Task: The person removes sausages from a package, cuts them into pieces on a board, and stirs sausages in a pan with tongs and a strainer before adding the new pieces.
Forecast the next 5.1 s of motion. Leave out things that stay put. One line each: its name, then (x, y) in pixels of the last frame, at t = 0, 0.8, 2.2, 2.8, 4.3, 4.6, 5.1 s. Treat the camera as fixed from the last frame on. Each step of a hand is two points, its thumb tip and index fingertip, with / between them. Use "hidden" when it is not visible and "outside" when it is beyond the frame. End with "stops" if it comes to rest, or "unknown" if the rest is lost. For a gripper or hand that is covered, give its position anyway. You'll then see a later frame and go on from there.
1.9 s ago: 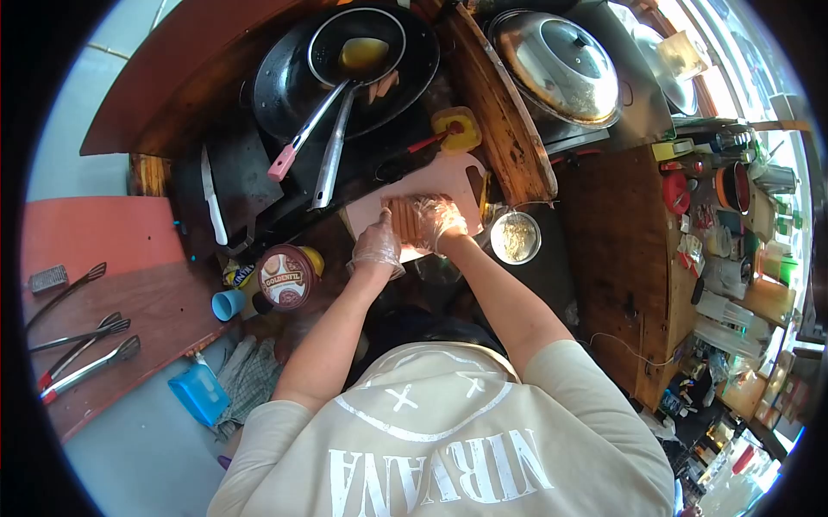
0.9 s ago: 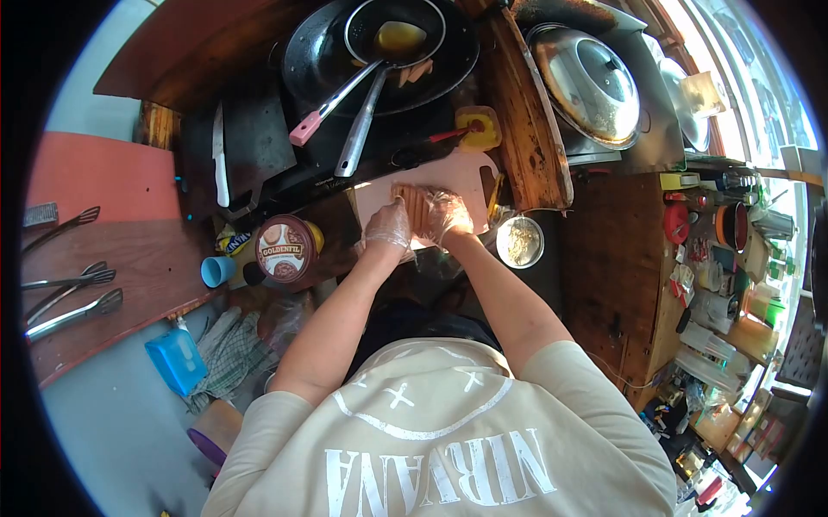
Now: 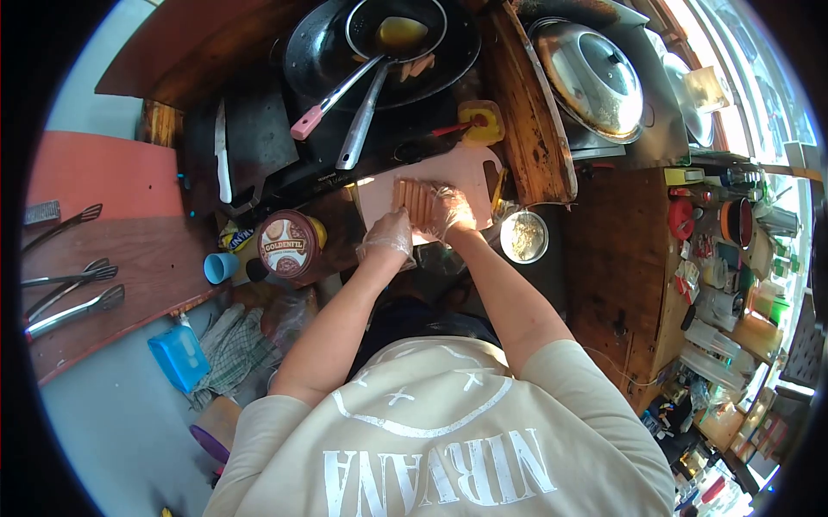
plastic package of sausages: (415, 204) (410, 203) (466, 321) (463, 321) (466, 328) (460, 330) (467, 334)
small blue-handled knife: hidden (361, 219) (375, 206) stops
left hand: (403, 226)/(401, 219) (356, 244)/(356, 214) (450, 290)/(449, 270) (446, 286)/(451, 289) (442, 311)/(433, 309) (431, 309)/(438, 303) (449, 330)/(451, 307)
right hand: (415, 226)/(424, 181) (401, 217)/(418, 178) (445, 281)/(453, 289) (458, 292)/(464, 299) (454, 289)/(447, 291) (454, 294)/(447, 296) (460, 299)/(455, 301)

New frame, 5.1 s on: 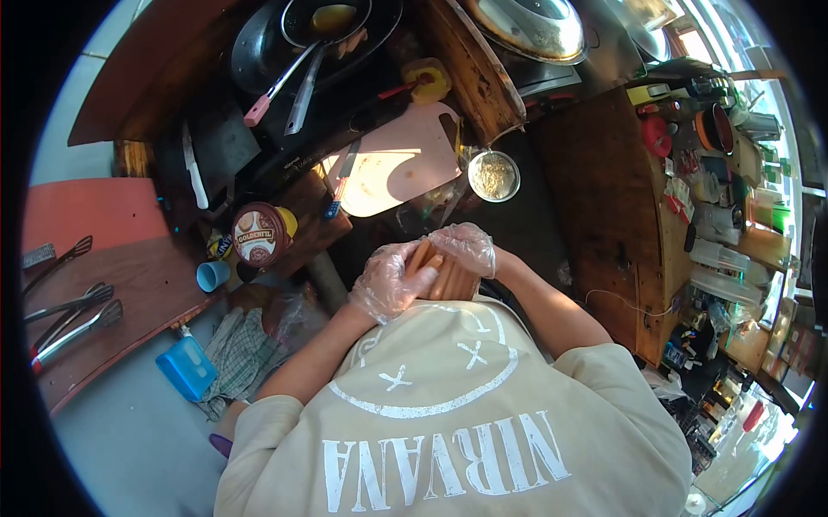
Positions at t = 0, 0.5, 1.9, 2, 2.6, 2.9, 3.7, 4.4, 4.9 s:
plastic package of sausages: (448, 274) (454, 274) (459, 273) (460, 272) (464, 264) (483, 273) (473, 263) (468, 249) (467, 249)
long steel tongs: (304, 89) (304, 89) (304, 89) (304, 89) (304, 89) (304, 89) (304, 89) (281, 48) (273, 71)
bunch of sausages: (419, 256) (427, 251) (426, 253) (429, 257) (408, 203) (379, 143) (393, 152) stops
left hand: (426, 271)/(424, 249) (434, 264)/(426, 249) (442, 270)/(435, 257) (445, 265)/(440, 251) (418, 192)/(426, 186) (412, 148)/(400, 134) (412, 169)/(410, 157) (239, 43)/(227, 44) (246, 115)/(231, 103)
right hand: (432, 239)/(432, 247) (444, 272)/(448, 259) (443, 245)/(443, 252) (444, 245)/(444, 250) (468, 244)/(458, 251) (495, 257)/(484, 260) (491, 239)/(481, 245) (486, 227)/(474, 229) (485, 226)/(471, 229)

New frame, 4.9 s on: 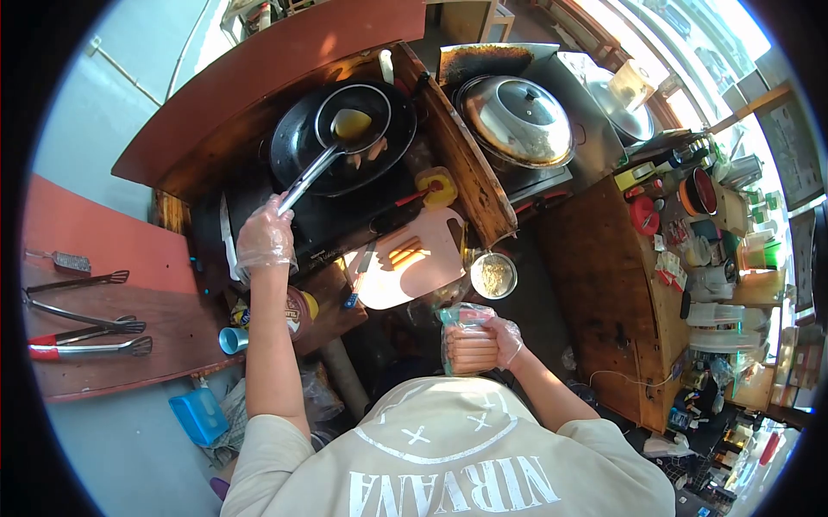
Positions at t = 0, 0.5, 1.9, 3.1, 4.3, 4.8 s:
plastic package of sausages: (468, 340) (467, 343) (401, 301) (277, 315) stops
small blue-handled knife: (360, 275) (360, 275) (360, 275) (360, 275) (383, 265) (389, 260)
long steel tongs: (310, 174) (311, 150) (276, 185) stops
left hand: (289, 213)/(276, 199) (260, 163)/(260, 168) (225, 228)/(231, 229) (280, 308)/(255, 296) (374, 288)/(377, 271) (378, 271)/(382, 259)
right hand: (484, 321)/(472, 323) (482, 324)/(467, 328) (398, 281)/(391, 283) (402, 265)/(396, 246) (420, 254)/(401, 245) (419, 256)/(403, 249)

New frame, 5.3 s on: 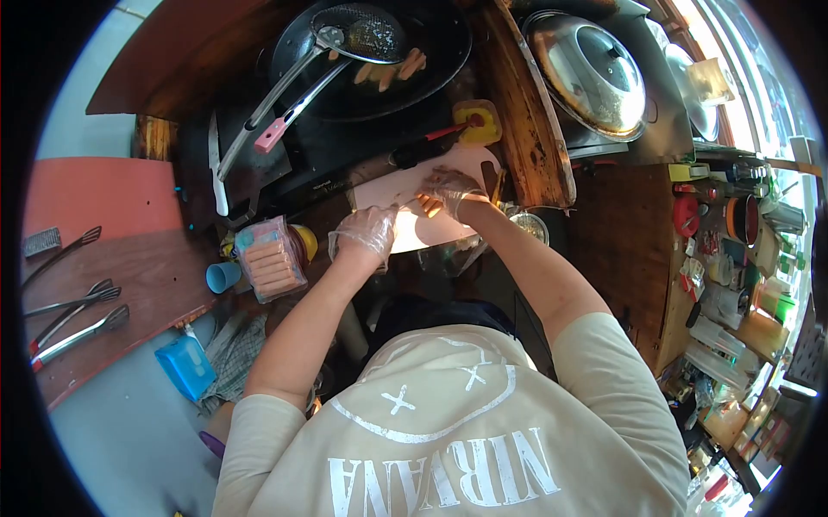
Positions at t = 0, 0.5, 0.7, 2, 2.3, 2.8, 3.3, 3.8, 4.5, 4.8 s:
small blue-handled knife: (405, 204) (412, 209) (409, 209) (416, 216) (408, 211) (397, 204) (387, 197) stops
left hand: (389, 220)/(390, 214) (408, 227)/(404, 218) (398, 231)/(398, 219) (405, 232)/(404, 224) (408, 231)/(407, 226) (410, 214)/(410, 214) (377, 226)/(381, 205) (412, 228)/(415, 220) (436, 214)/(431, 216) (455, 227)/(445, 225)
right hand: (444, 195)/(428, 189) (431, 191)/(427, 191) (433, 191)/(429, 191) (431, 197)/(421, 187) (431, 183)/(426, 184) (429, 193)/(426, 177) (437, 199)/(427, 186) (451, 197)/(456, 200) (455, 207)/(457, 205) (452, 203)/(453, 198)

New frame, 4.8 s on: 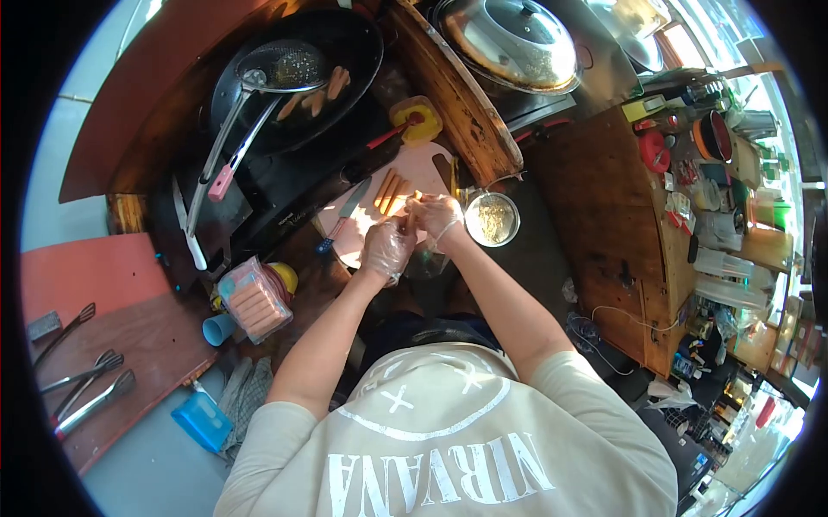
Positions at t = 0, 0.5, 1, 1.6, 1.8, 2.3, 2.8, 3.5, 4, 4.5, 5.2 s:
single sausage: (413, 213) (445, 201) (473, 212) (469, 212) (466, 214) (457, 207) (455, 213) (469, 235) (463, 250) hidden hidden
left hand: (416, 224)/(408, 226) (429, 242)/(422, 229) (455, 253)/(449, 240) (447, 254)/(448, 242) (450, 251)/(443, 239) (446, 248)/(444, 248) (442, 260)/(441, 253) (444, 245)/(463, 267) (470, 281)/(469, 282) (423, 250)/(423, 261) (450, 246)/(446, 248)
right hand: (410, 203)/(411, 198) (441, 179)/(446, 178) (465, 181)/(474, 189) (465, 182)/(473, 190) (458, 184)/(470, 195) (448, 180)/(455, 203) (442, 190)/(454, 205) (474, 201)/(467, 218) (460, 230)/(478, 257) (476, 288)/(481, 305) (462, 266)/(464, 268)

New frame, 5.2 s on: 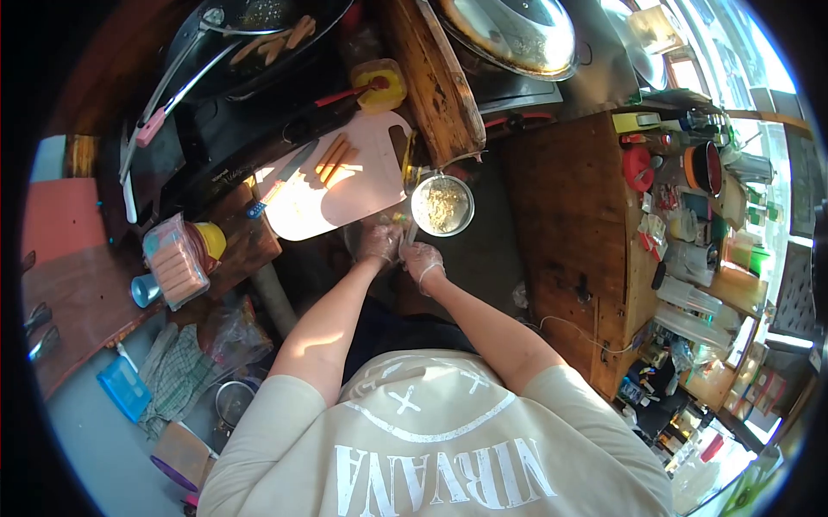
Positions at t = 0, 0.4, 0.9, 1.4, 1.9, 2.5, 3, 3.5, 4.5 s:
single sausage: hidden hidden hidden (322, 185) (346, 171) (374, 175) (402, 180) (398, 262) (380, 251)
left hand: (395, 229)/(391, 231) (369, 235)/(363, 231) (341, 183)/(331, 173) (323, 203)/(310, 203) (327, 198)/(328, 189) (345, 201)/(350, 206) (373, 194)/(395, 209) (391, 263)/(387, 265) (331, 226)/(328, 218)
right hand: (404, 252)/(406, 255) (410, 251)/(411, 263) (375, 252)/(380, 255) (349, 180)/(364, 169) (356, 141)/(356, 143) (388, 150)/(373, 149) (432, 146)/(410, 152) (391, 251)/(390, 267) (367, 220)/(366, 229)

